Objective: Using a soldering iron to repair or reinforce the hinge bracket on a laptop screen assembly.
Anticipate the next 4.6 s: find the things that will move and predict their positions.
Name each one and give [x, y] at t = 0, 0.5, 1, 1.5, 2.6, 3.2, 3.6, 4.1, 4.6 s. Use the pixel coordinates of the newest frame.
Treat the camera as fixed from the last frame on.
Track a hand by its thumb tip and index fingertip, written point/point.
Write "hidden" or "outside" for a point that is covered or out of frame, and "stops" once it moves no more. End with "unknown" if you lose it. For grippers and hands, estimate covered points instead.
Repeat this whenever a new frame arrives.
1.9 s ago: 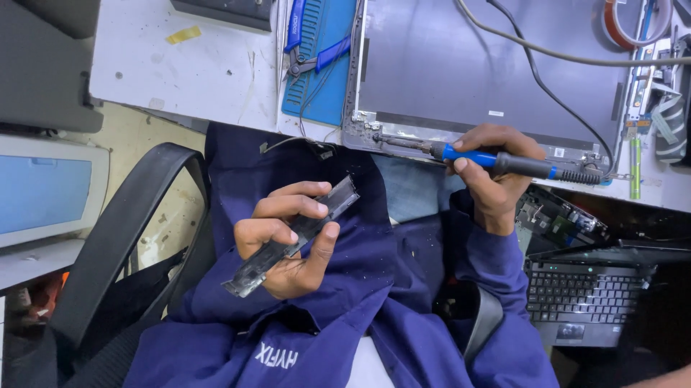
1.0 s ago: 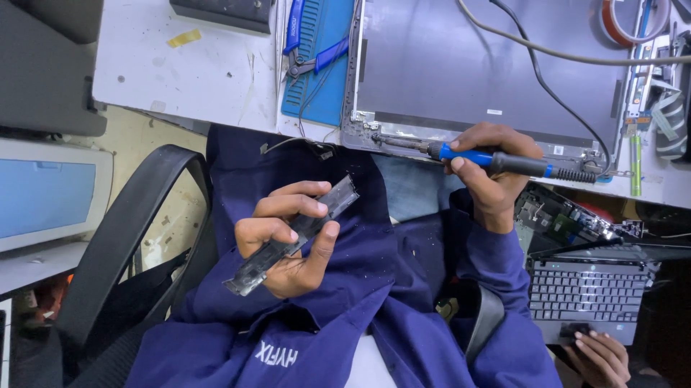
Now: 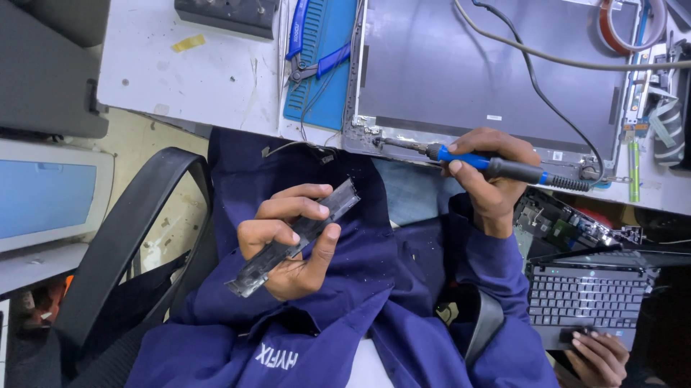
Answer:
blue and black soldering iron: [483, 164] [481, 164] [485, 167] [481, 168] [494, 154] [492, 148] [492, 154] [488, 164] [488, 164]
right hand: [446, 156]/[447, 151] [448, 154]/[448, 149] [448, 160]/[450, 154] [442, 162]/[444, 154] [460, 144]/[458, 146] [460, 136]/[456, 135] [454, 145]/[457, 139] [451, 157]/[455, 151] [452, 157]/[454, 152]

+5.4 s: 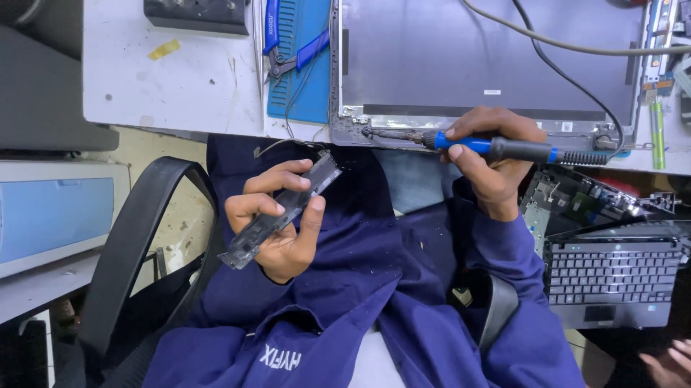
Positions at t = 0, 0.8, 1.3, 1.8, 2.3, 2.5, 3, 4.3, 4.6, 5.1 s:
blue and black soldering iron: [487, 148] [500, 139] [499, 131] [496, 133] [480, 142] [478, 143] [471, 147] [471, 154] [472, 155] [469, 159]
dark grey plastic strip: [282, 210] [290, 163] [293, 142] [313, 169] stops
left hand: [320, 193]/[280, 210] [322, 157]/[294, 148] [329, 149]/[295, 127] [350, 157]/[322, 150] [347, 159]/[319, 157] stops
right hand: [445, 141]/[448, 137] [446, 137]/[461, 123] [460, 126]/[465, 120] [448, 128]/[456, 123] [425, 138]/[438, 133] [428, 135]/[435, 132] [423, 140]/[429, 135] [428, 144]/[431, 143] [429, 145]/[430, 145] [427, 150]/[428, 148]

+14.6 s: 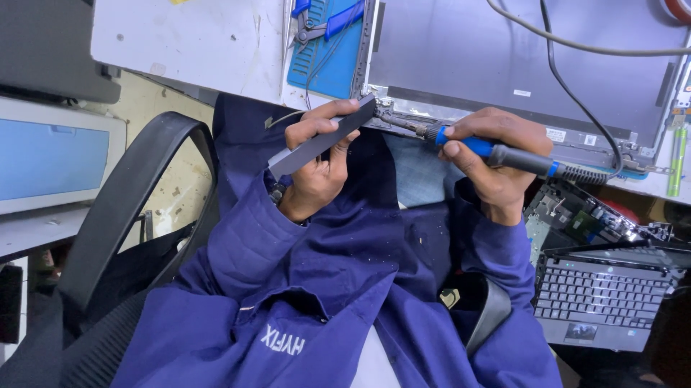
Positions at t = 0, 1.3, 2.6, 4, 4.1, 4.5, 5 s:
right hand: [443, 139]/[447, 133] [448, 130]/[449, 129] [451, 130]/[455, 127] stops

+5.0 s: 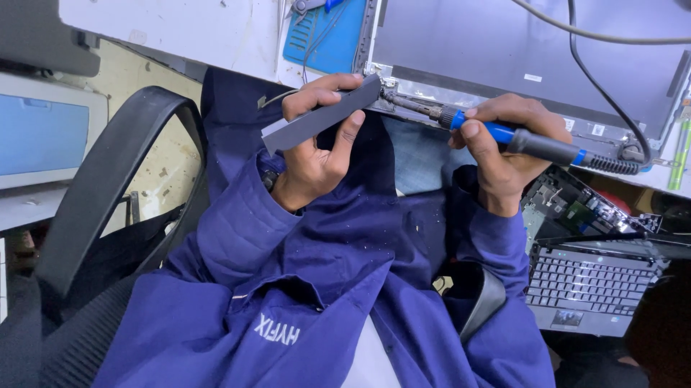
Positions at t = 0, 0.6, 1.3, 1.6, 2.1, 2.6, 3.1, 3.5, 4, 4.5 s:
blue and black soldering iron: [511, 137] [511, 135] [511, 131] [515, 133] [517, 131] [513, 131] [515, 131] [509, 133] [511, 133] [529, 130]
left hand: [358, 113]/[334, 99] [358, 113]/[334, 99] [358, 112]/[336, 100] [360, 114]/[338, 102] [357, 114]/[335, 104] [355, 116]/[335, 106] [357, 115]/[338, 105] [357, 116]/[335, 106] [357, 115]/[335, 105] [356, 123]/[327, 113]
right hand: [466, 121]/[471, 115] [467, 117]/[470, 114] [467, 114]/[470, 110] [471, 114]/[475, 111] [473, 114]/[477, 111] [471, 113]/[474, 108] [472, 113]/[478, 107] [466, 114]/[469, 109] [469, 116]/[474, 110] [491, 116]/[499, 108]

